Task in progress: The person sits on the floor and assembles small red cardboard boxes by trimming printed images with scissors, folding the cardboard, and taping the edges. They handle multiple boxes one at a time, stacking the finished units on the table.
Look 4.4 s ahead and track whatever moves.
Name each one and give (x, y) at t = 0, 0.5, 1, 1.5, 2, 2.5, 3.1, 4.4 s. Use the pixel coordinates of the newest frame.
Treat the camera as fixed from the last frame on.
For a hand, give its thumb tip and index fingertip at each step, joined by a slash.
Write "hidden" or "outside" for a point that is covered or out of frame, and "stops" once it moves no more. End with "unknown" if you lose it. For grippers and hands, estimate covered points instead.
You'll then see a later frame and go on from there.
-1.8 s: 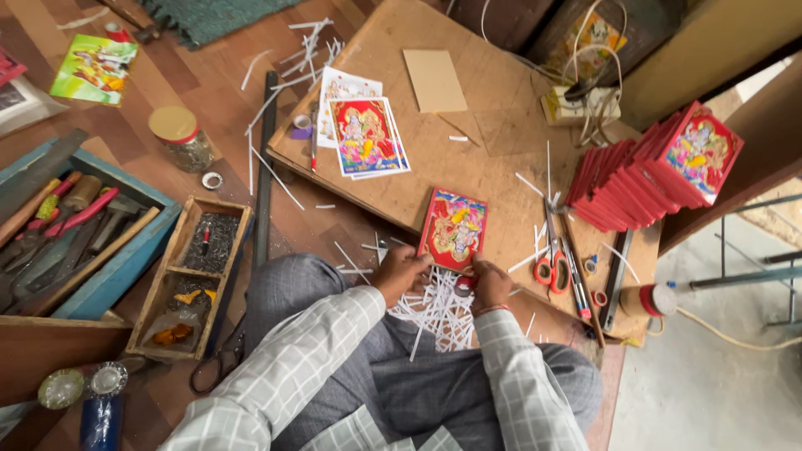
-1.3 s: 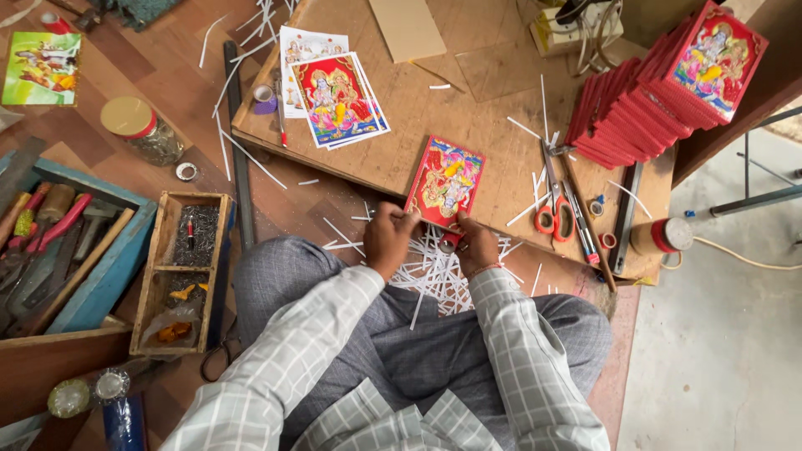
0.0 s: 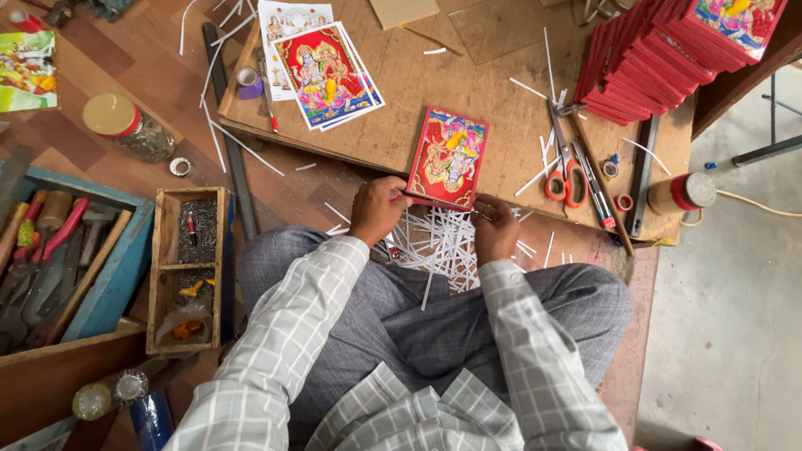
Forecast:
orange-handled scissors: (564, 165) (564, 165) (564, 165) (564, 165) (564, 165) (564, 165) (552, 158) (404, 267)
left hand: (411, 200)/(405, 188) (411, 194)/(402, 188) (412, 189)/(404, 189) (412, 190)/(403, 191) (414, 199)/(413, 202) stops
right hand: (474, 211)/(479, 197) (467, 210)/(470, 205) (468, 210)/(471, 207) (468, 207)/(472, 205) (474, 195)/(481, 196) (437, 211)/(438, 215) (547, 176)/(560, 179) (421, 267)/(416, 264)

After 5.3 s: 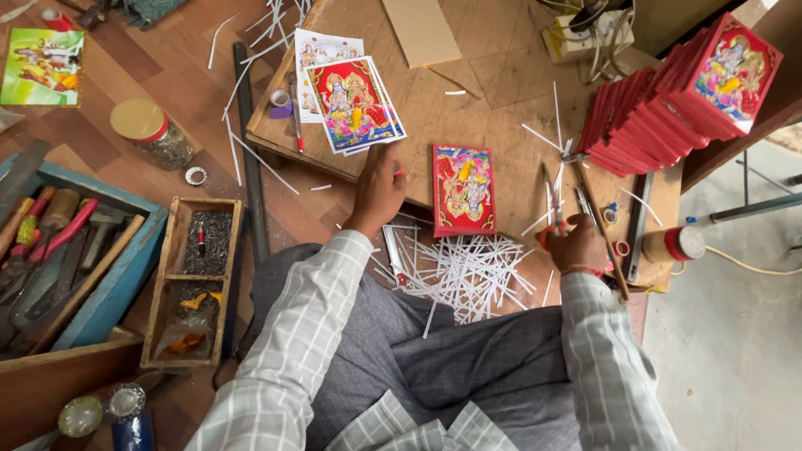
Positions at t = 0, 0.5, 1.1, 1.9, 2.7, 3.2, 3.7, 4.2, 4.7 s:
red-edged deity picture frame: (464, 190) (464, 185) (464, 189) (507, 180) (502, 179) (517, 174) (512, 178) stops
left hand: (402, 174)/(398, 142) (397, 166)/(381, 126) (397, 157)/(389, 135) (485, 166)/(479, 157) (492, 148)/(486, 158) (491, 141)/(486, 156) (495, 145)/(488, 157) (493, 143)/(488, 154) (493, 150)/(488, 161)
right hand: (550, 232)/(574, 220) (441, 222)/(454, 214) (445, 217)/(440, 215) (530, 188)/(532, 176) (546, 168)/(539, 167) (506, 179)/(501, 158) (541, 185)/(540, 167) (599, 232)/(607, 232) (581, 232)/(596, 229)

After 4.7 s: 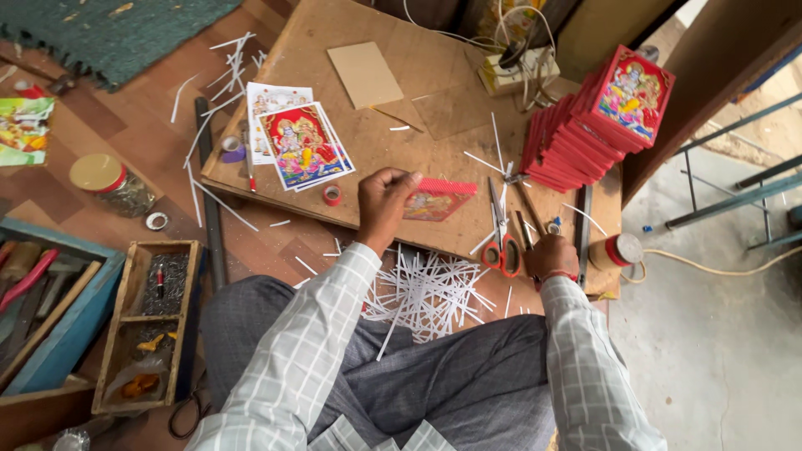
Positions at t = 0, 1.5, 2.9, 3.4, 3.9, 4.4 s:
red-edged deity picture frame: (436, 199) (437, 224) (435, 224) (436, 225) (432, 228) (432, 207)
blue and red utility knife: (528, 237) (457, 263) (435, 276) (433, 277) (447, 263) (525, 229)
left hand: (416, 175)/(415, 185) (414, 211)/(413, 219) (414, 212)/(412, 220) (413, 213)/(413, 221) (412, 215)/(411, 221) (414, 181)/(412, 190)
right hand: (525, 246)/(539, 242) (456, 286)/(458, 248) (431, 290)/(441, 248) (425, 289)/(441, 248) (440, 260)/(462, 225) (519, 236)/(534, 225)

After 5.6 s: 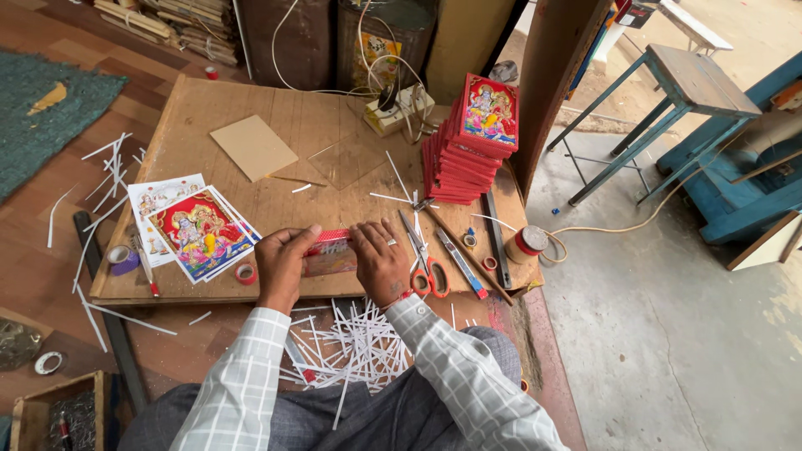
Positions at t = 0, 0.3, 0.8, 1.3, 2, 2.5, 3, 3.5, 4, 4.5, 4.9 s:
red-edged deity picture frame: (328, 251) (332, 251) (342, 248) (338, 251) (337, 253) (347, 251) (345, 253) (347, 245) (352, 243) (360, 242) (352, 249)
left hand: (314, 228)/(314, 239) (315, 242)/(307, 230) (333, 246)/(335, 231) (333, 246)/(323, 234) (327, 242)/(323, 237) (338, 247)/(331, 237) (333, 246)/(333, 238) (338, 244)/(337, 240) (329, 248)/(338, 226) (334, 261)/(343, 225) (330, 254)/(338, 230)
right hand: (352, 243)/(352, 228) (347, 244)/(352, 229) (347, 241)/(351, 230) (350, 245)/(359, 234) (351, 230)/(365, 224) (377, 224)/(365, 222) (370, 234)/(375, 223) (336, 285)/(340, 282) (329, 298)/(327, 280) (319, 301)/(327, 284) (321, 309)/(324, 290)

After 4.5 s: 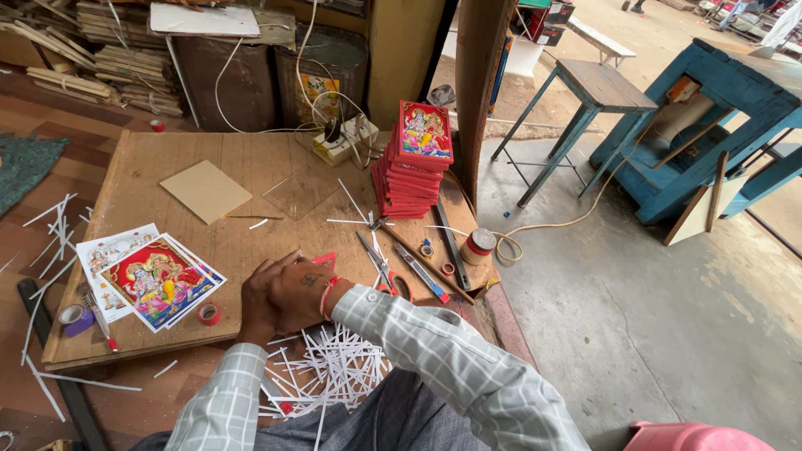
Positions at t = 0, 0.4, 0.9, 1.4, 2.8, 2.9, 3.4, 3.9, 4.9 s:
red-edged deity picture frame: (316, 263) (309, 270) (295, 280) (293, 281) (301, 278) (302, 280) (303, 281) (315, 279) (373, 229)
left hand: (293, 284)/(298, 249) (288, 278)/(293, 255) (289, 276)/(287, 253) (293, 276)/(285, 251) (298, 272)/(291, 263) (299, 271)/(293, 262) (300, 276)/(288, 272) (311, 279)/(302, 265) (349, 229)/(347, 231)
right hand: (282, 324)/(289, 307) (284, 330)/(285, 313) (293, 282)/(296, 254) (308, 273)/(299, 262) (315, 270)/(318, 253) (316, 269)/(320, 253) (323, 268)/(321, 259) (327, 272)/(326, 262) (404, 220)/(400, 214)

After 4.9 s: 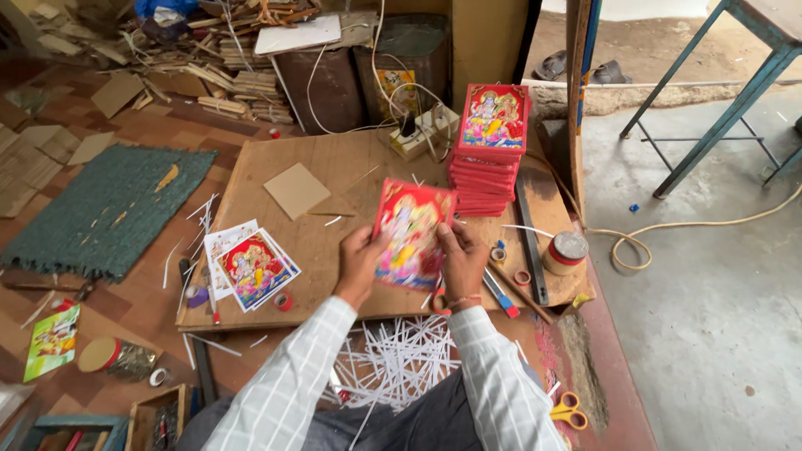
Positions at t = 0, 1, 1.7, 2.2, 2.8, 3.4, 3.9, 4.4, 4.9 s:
red-edged deity picture frame: (412, 234) (493, 106) (470, 171) (374, 247) (352, 283) (354, 279) (331, 265) (352, 262) (363, 250)
bunch of red picture frames: (491, 130) (492, 119) (469, 181) (378, 232) (351, 258) (352, 253) (329, 267) (350, 265) (362, 253)
left hand: (389, 234)/(390, 234) (491, 110)/(495, 115) (461, 166)/(468, 173) (360, 253)/(355, 205) (339, 297)/(298, 235) (337, 298)/(306, 234) (299, 256)/(315, 251) (312, 216)/(289, 213) (317, 183)/(286, 174)
right hand: (443, 225)/(442, 218) (503, 110)/(493, 117) (475, 177)/(478, 176) (374, 262)/(390, 217) (356, 296)/(350, 271) (359, 298)/(350, 273) (350, 270)/(342, 272) (359, 260)/(352, 261) (371, 249)/(366, 246)

